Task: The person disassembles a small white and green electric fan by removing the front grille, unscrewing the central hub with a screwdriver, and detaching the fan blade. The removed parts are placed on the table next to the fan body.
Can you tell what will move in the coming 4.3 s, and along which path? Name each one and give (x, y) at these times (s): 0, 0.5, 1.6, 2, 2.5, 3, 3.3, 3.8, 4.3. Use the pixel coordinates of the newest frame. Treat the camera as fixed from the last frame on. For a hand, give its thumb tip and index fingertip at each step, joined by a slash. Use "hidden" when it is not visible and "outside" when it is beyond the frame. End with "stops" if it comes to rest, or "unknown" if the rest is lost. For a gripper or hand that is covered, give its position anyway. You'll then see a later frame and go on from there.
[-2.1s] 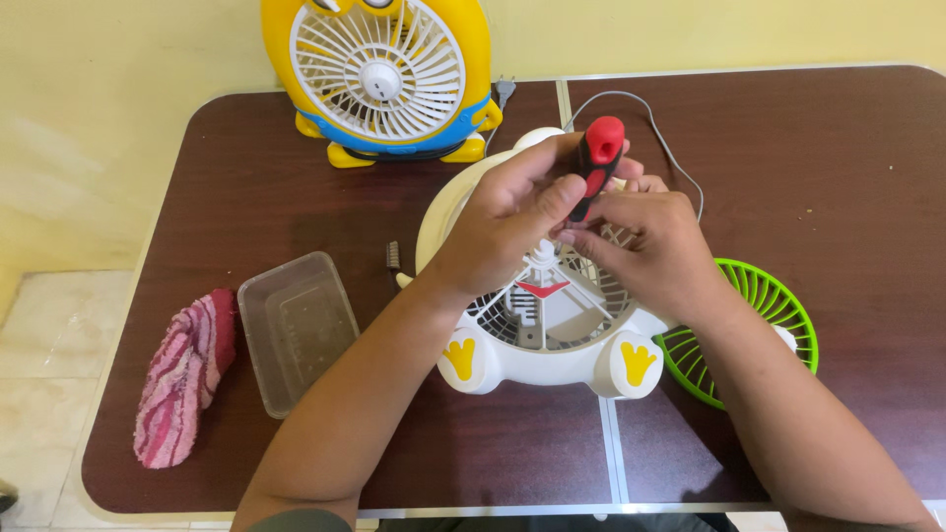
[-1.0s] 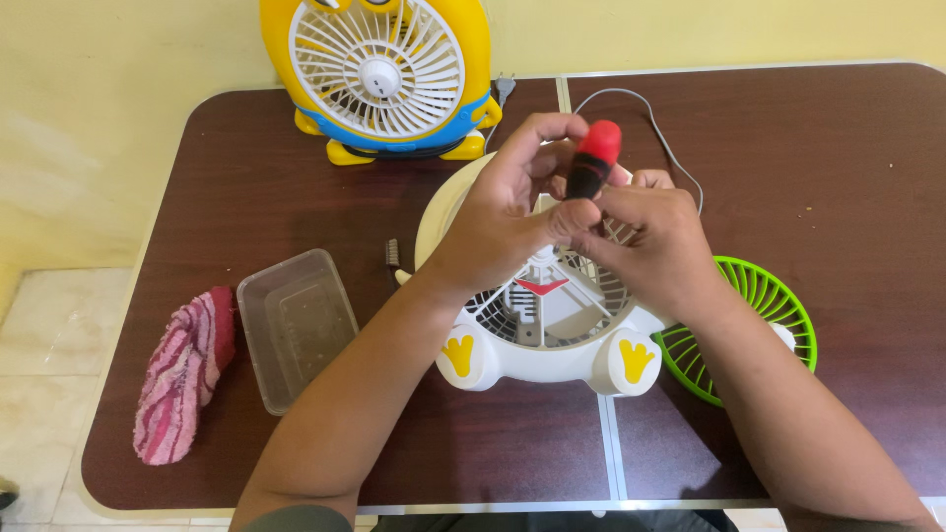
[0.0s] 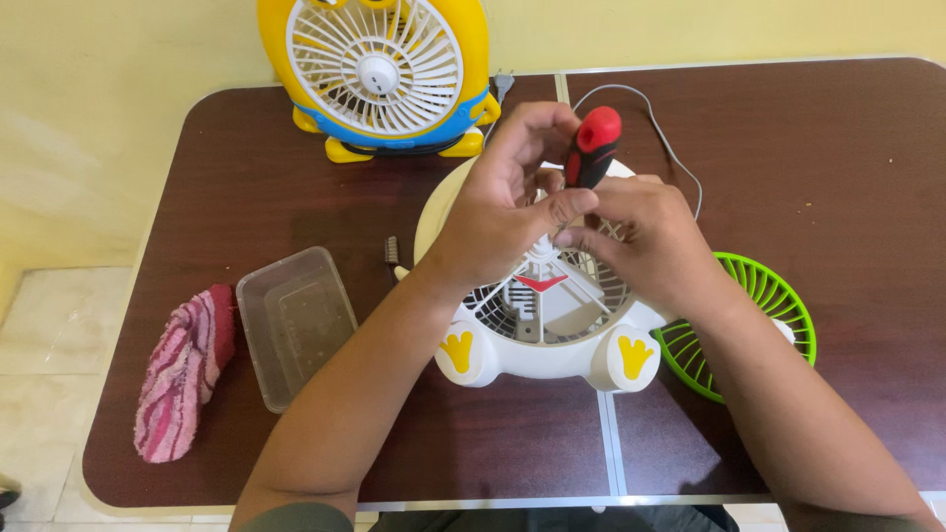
red and black screwdriver: (585, 168) (570, 159) (535, 163) (504, 128) (508, 125) (512, 125) stops
left hand: (594, 200)/(583, 129) (592, 188)/(565, 122) (569, 168)/(550, 136) (524, 125)/(529, 102) (532, 125)/(521, 100) (534, 126)/(522, 99) (534, 126)/(525, 95) (534, 125)/(522, 95) (541, 131)/(530, 98)
right hand: (563, 244)/(568, 218) (563, 255)/(569, 223) (565, 254)/(570, 241) (568, 256)/(571, 239) (565, 262)/(566, 234) (569, 259)/(567, 234) (573, 256)/(572, 234) (579, 241)/(569, 229) (555, 270)/(545, 233)

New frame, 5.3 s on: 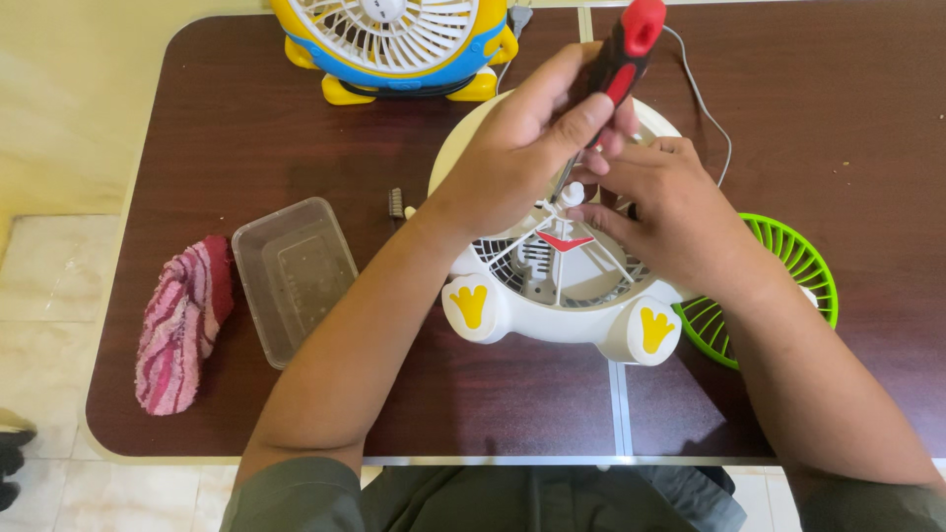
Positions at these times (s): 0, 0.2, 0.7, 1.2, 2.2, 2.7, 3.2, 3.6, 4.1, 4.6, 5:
red and black screwdriver: (606, 95) (590, 103) (576, 94) (565, 83) (533, 60) (454, 236) (439, 304) (417, 257) (428, 286) (422, 296) (397, 275)
small white plastic hub piece: (569, 198) (570, 198) (574, 196) (572, 192) (584, 192) (596, 186) (609, 227) (587, 243) (509, 269) (447, 297) (403, 325)
left hand: (609, 106)/(626, 64) (613, 133)/(608, 61) (603, 122)/(600, 55) (602, 110)/(600, 79) (564, 68)/(562, 31) (502, 240)/(469, 181) (505, 336)/(466, 253) (425, 272)/(434, 224) (444, 297)/(427, 270) (451, 303)/(423, 270) (381, 329)/(360, 306)
right hand: (580, 222)/(581, 185) (580, 219)/(578, 186) (582, 216)/(583, 189) (582, 212)/(575, 186) (583, 212)/(584, 181) (607, 206)/(601, 168) (611, 251)/(613, 208) (589, 271)/(598, 228) (508, 297)/(514, 248) (450, 327)/(454, 279) (410, 354)/(410, 308)

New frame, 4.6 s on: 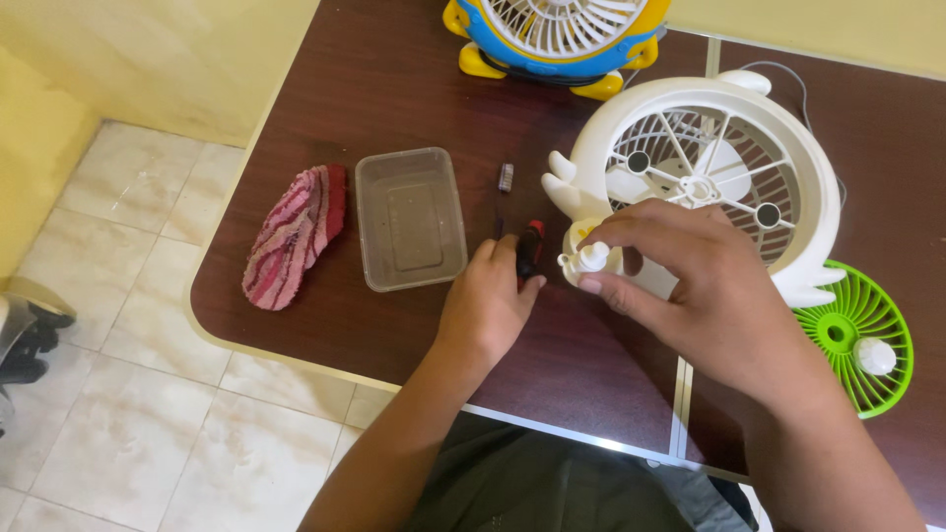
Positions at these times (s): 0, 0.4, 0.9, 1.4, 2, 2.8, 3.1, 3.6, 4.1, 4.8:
red and black screwdriver: (525, 263) (513, 237) stops
small white plastic hub piece: (587, 260) (536, 279) (450, 326) (404, 265) (405, 243) (396, 246) (407, 247) (406, 242) (415, 231) (420, 229)
clear plastic container: (411, 217) (411, 217) (410, 240) stops
left hand: (539, 278)/(518, 242) (469, 289)/(450, 264) (444, 317)/(432, 306) (373, 302)/(361, 276) (409, 260)/(387, 231) (403, 261)/(389, 236) (413, 262)/(396, 233) (411, 257)/(398, 228) (413, 247)/(395, 210) (405, 238)/(387, 199)
right hand: (585, 289)/(597, 245) (540, 307)/(546, 264) (459, 352)/(455, 310) (404, 278)/(417, 259) (412, 233)/(418, 259) (423, 222)/(431, 229) (420, 239)/(428, 232) (433, 239)/(414, 225) (414, 255)/(413, 210) (419, 252)/(420, 209)

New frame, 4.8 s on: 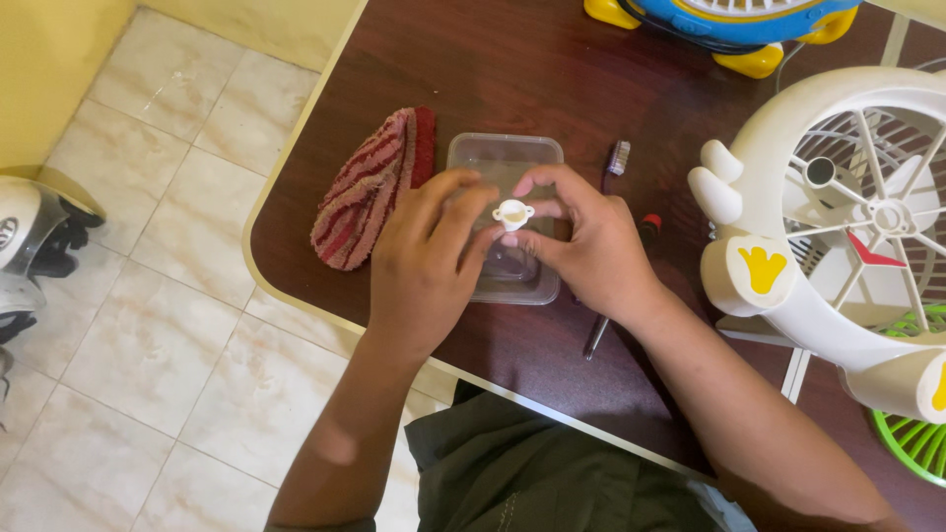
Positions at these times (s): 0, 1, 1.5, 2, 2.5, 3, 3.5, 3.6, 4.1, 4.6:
small white plastic hub piece: (513, 214) (534, 205) (529, 247) (558, 260) (608, 304) (751, 378) (901, 427) (926, 434) outside outside
clear plastic container: (504, 217) (503, 219) (501, 225) (478, 233) stops
left hand: (499, 227)/(491, 179) (499, 318)/(494, 301) (474, 321)/(474, 279) (567, 285)/(563, 243) (614, 331)/(633, 278) (762, 403)/(774, 377) (908, 456)/outside (931, 456)/outside outside outside
right hand: (507, 241)/(517, 191) (529, 236)/(538, 186) (528, 275)/(529, 224) (560, 280)/(573, 245) (614, 319)/(608, 303) (745, 394)/(734, 371) (886, 444)/(887, 419) (905, 448)/(896, 420) outside outside

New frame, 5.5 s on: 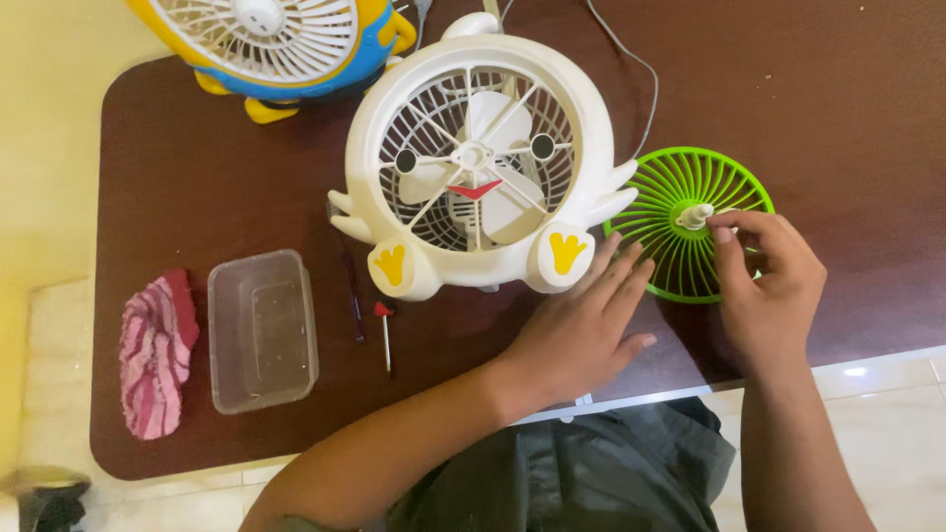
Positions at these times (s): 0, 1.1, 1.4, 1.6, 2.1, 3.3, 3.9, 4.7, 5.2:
white duck-shaped fan: (476, 163) (476, 163) (469, 168) (471, 170) (478, 168) (473, 142) (478, 216) (468, 201) (461, 189)
left hand: (649, 346)/(645, 263) (317, 224)/(321, 221) (336, 162)/(317, 131) (337, 154)/(333, 144) (362, 152)/(361, 182) (356, 227)/(328, 177) (379, 275)/(356, 224) (392, 258)/(357, 210) (395, 248)/(371, 202)
right hand: (722, 226)/(717, 223) (625, 188)/(614, 169) (595, 196)/(598, 152) (615, 164)/(604, 135) (583, 172)/(587, 138) (597, 203)/(609, 138) (599, 234)/(591, 176) (590, 223)/(582, 168) (587, 227)/(573, 160)

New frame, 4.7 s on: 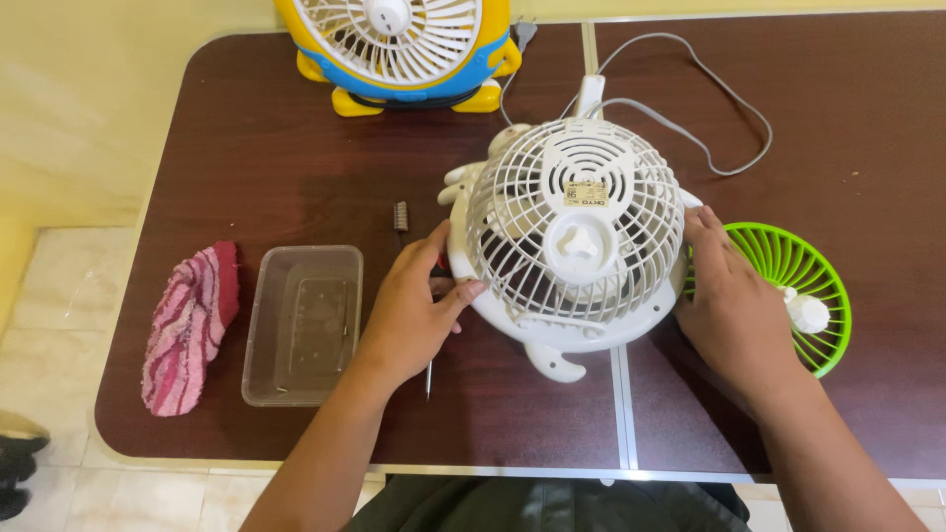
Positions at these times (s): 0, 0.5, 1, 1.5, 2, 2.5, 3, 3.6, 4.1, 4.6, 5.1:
red and black screwdriver: (429, 377) (429, 377) (429, 377) (429, 377) (437, 290) (447, 300) (542, 277) (538, 291) (542, 306) (549, 334) (554, 340)
white duck-shaped fan: (571, 236) (571, 225) (568, 231) (567, 228) (565, 231) (565, 231) (565, 231) (551, 216) stops
left hand: (480, 281)/(446, 222) (493, 273)/(466, 218) (488, 281)/(465, 223) (482, 284)/(466, 232) (453, 278)/(430, 283) (454, 289)/(432, 266) (555, 311)/(551, 264) (564, 343)/(553, 286) (567, 355)/(558, 299) (559, 388)/(558, 328) (574, 389)/(588, 331)
right hand: (685, 280)/(690, 224) (681, 283)/(684, 214) (697, 277)/(680, 215) (696, 261)/(677, 215) (693, 250)/(690, 235) (669, 278)/(678, 259) (617, 275)/(617, 246) (573, 297)/(574, 259) (568, 292)/(568, 261) (575, 293)/(568, 268) (571, 303)/(562, 292)

